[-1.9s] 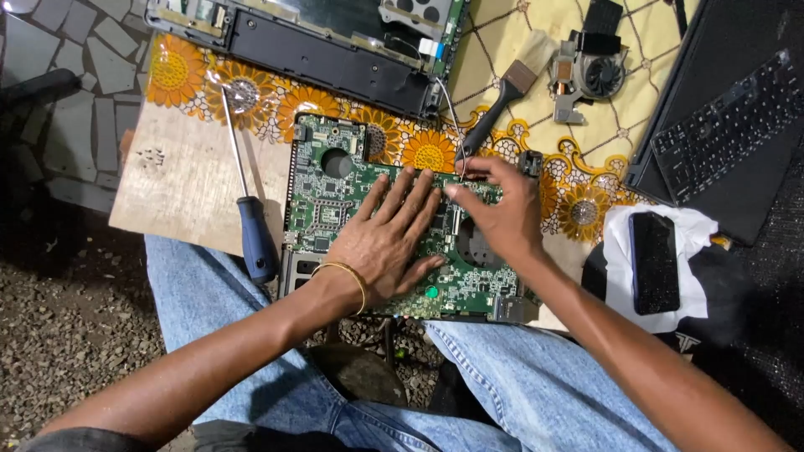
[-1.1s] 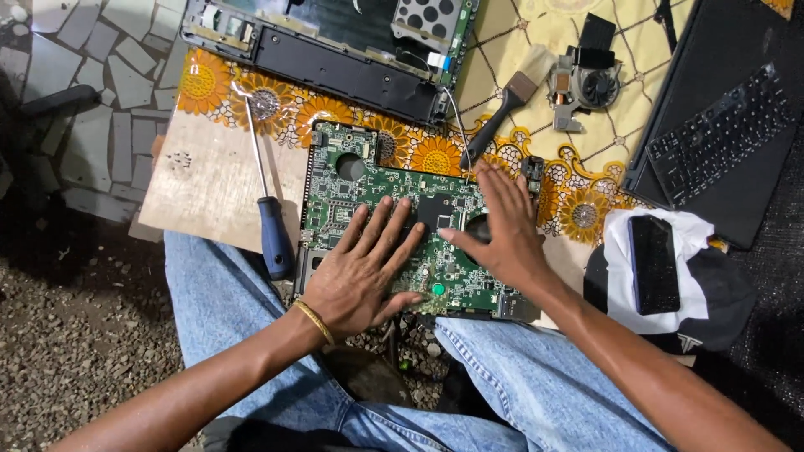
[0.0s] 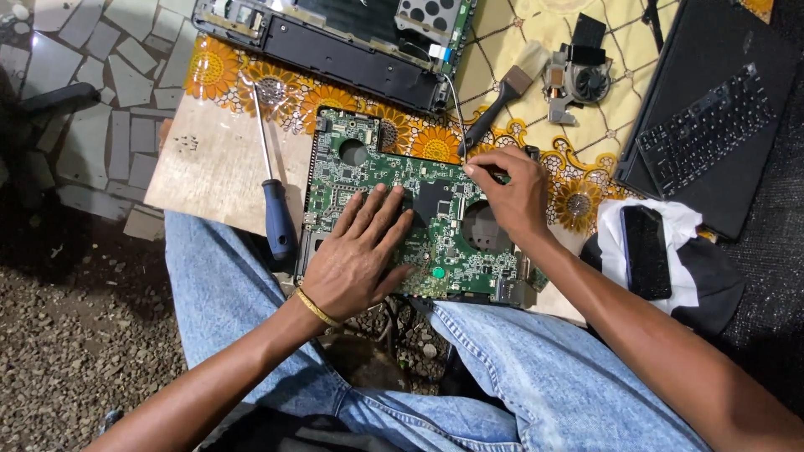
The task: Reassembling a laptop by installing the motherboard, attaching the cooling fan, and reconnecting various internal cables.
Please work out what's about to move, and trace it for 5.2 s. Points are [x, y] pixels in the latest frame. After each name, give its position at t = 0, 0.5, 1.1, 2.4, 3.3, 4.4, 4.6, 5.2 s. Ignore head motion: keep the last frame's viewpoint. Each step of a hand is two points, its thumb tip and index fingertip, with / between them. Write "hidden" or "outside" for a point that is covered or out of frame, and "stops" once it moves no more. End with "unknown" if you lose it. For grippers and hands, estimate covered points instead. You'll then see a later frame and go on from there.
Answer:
left hand: [414, 268]/[412, 211] [402, 260]/[400, 218] [350, 315]/[344, 248] [414, 302]/[419, 300] [391, 318]/[392, 322] [368, 297]/[371, 296] [310, 253]/[316, 253] [143, 191]/[153, 192]
right hand: [474, 161]/[471, 158] [496, 187]/[497, 177] [391, 305]/[407, 201] [450, 292]/[431, 192] outside/[490, 423] [529, 289]/[547, 292] [520, 292]/[519, 260] [588, 272]/[587, 240]

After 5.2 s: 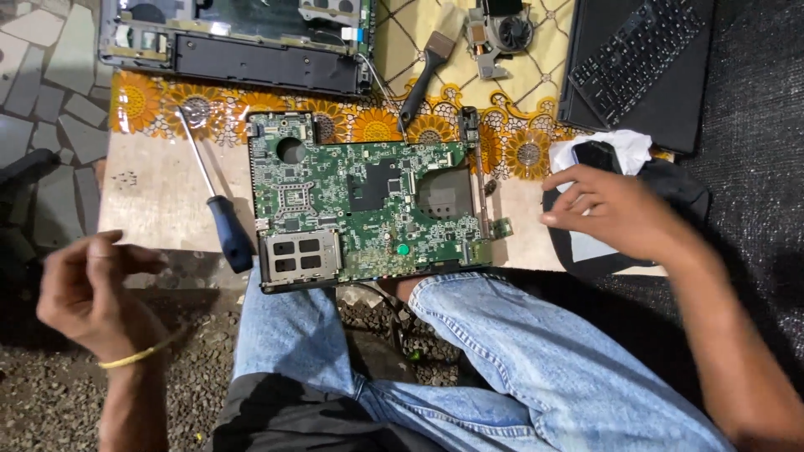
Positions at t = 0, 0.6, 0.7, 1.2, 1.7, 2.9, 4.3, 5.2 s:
left hand: [100, 237]/[111, 236] [104, 276]/[96, 274] [123, 272]/[117, 269] [139, 262]/[138, 258] [256, 233]/[256, 224] [275, 265]/[273, 258] [281, 258]/[282, 257] [351, 280]/[359, 245]
right hand: [551, 224]/[545, 194] [573, 365]/[566, 350] [539, 369]/[535, 356] [460, 351]/[457, 346] [468, 331]/[460, 332] [415, 177]/[425, 202] [411, 165]/[433, 172] [478, 169]/[486, 164]

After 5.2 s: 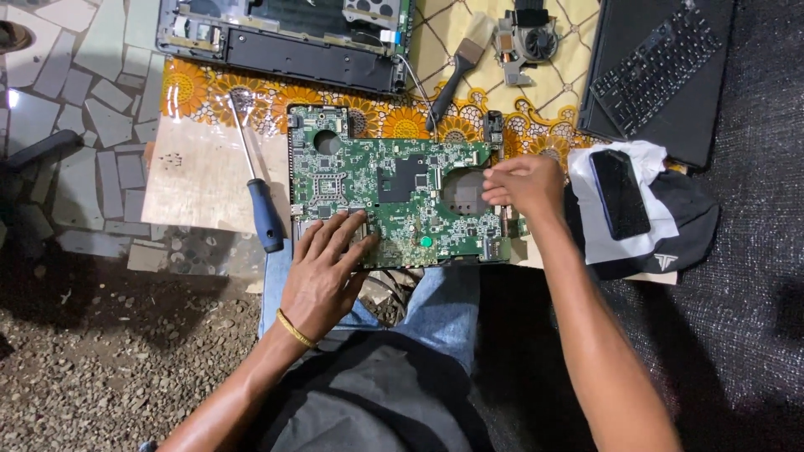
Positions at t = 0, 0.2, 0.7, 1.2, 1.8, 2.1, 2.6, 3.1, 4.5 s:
left hand: [366, 269]/[377, 236] [366, 269]/[377, 236] [366, 267]/[377, 234] [413, 234]/[397, 176] [416, 220]/[404, 163] [416, 221]/[404, 162] [419, 220]/[408, 162] [418, 218]/[407, 160] [353, 276]/[355, 254]
right hand: [489, 173]/[496, 169] [499, 160]/[503, 155] [504, 134]/[507, 129] [426, 191]/[452, 159] [426, 196]/[450, 160] [435, 136]/[435, 137] [445, 152]/[448, 127] [493, 156]/[491, 137] [486, 193]/[494, 173]

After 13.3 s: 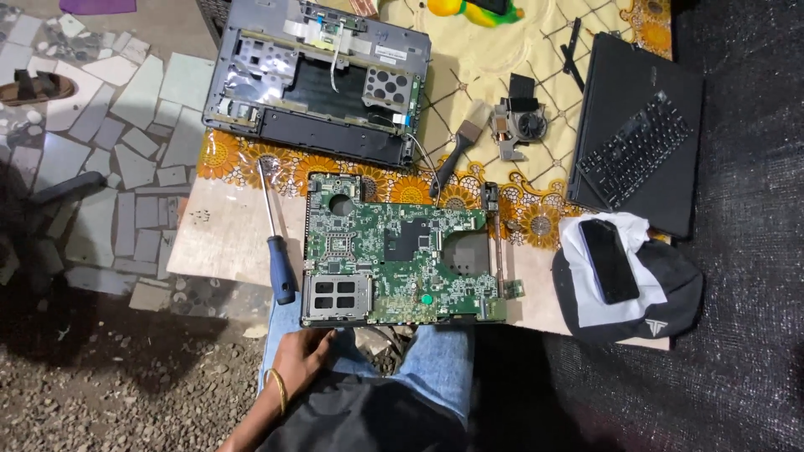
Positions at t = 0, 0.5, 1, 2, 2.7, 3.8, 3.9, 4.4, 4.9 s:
cooling fan with heatsink: [519, 127] [519, 127] [519, 127] [520, 128] [529, 166] [522, 203] [501, 231] [399, 291] [374, 297]
left hand: [331, 337]/[328, 342] [327, 340]/[331, 331] [334, 335]/[320, 353] [325, 337]/[324, 330] [328, 325]/[320, 336] [329, 338]/[330, 333] [333, 352]/[337, 347] [356, 278]/[363, 256] [347, 277]/[350, 252]

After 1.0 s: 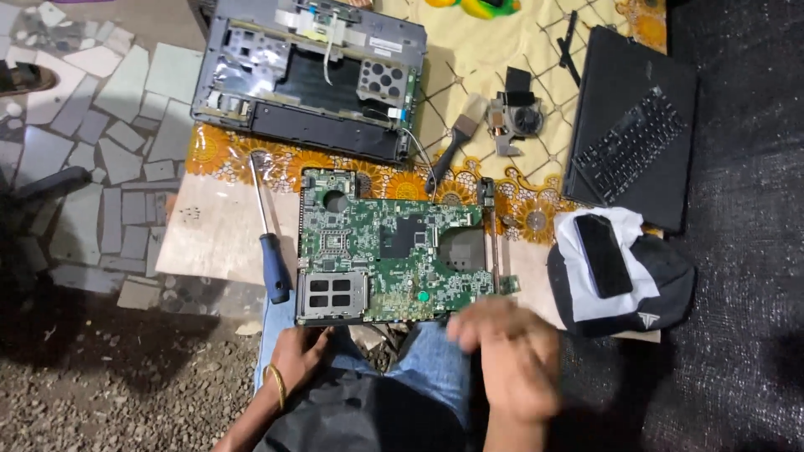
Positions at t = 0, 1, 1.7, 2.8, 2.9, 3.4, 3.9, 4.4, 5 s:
cooling fan with heatsink: [515, 121] [511, 126] [521, 163] [513, 199] [492, 229] [390, 291] [365, 297] [350, 263] [355, 283]
left hand: [328, 336]/[315, 354] [320, 338]/[319, 331] [323, 327]/[314, 337] [322, 339]/[324, 335] [327, 353]/[331, 348] [345, 281]/[352, 259] [337, 280]/[339, 255] [351, 309]/[322, 279] [365, 333]/[334, 310]
right hand: [519, 363]/[491, 340] [485, 148]/[517, 138] [506, 191]/[535, 179] [526, 235]/[530, 209] [508, 268]/[517, 235] [418, 333]/[420, 287] [406, 332]/[400, 289] [373, 326]/[368, 306] [384, 314]/[383, 314]

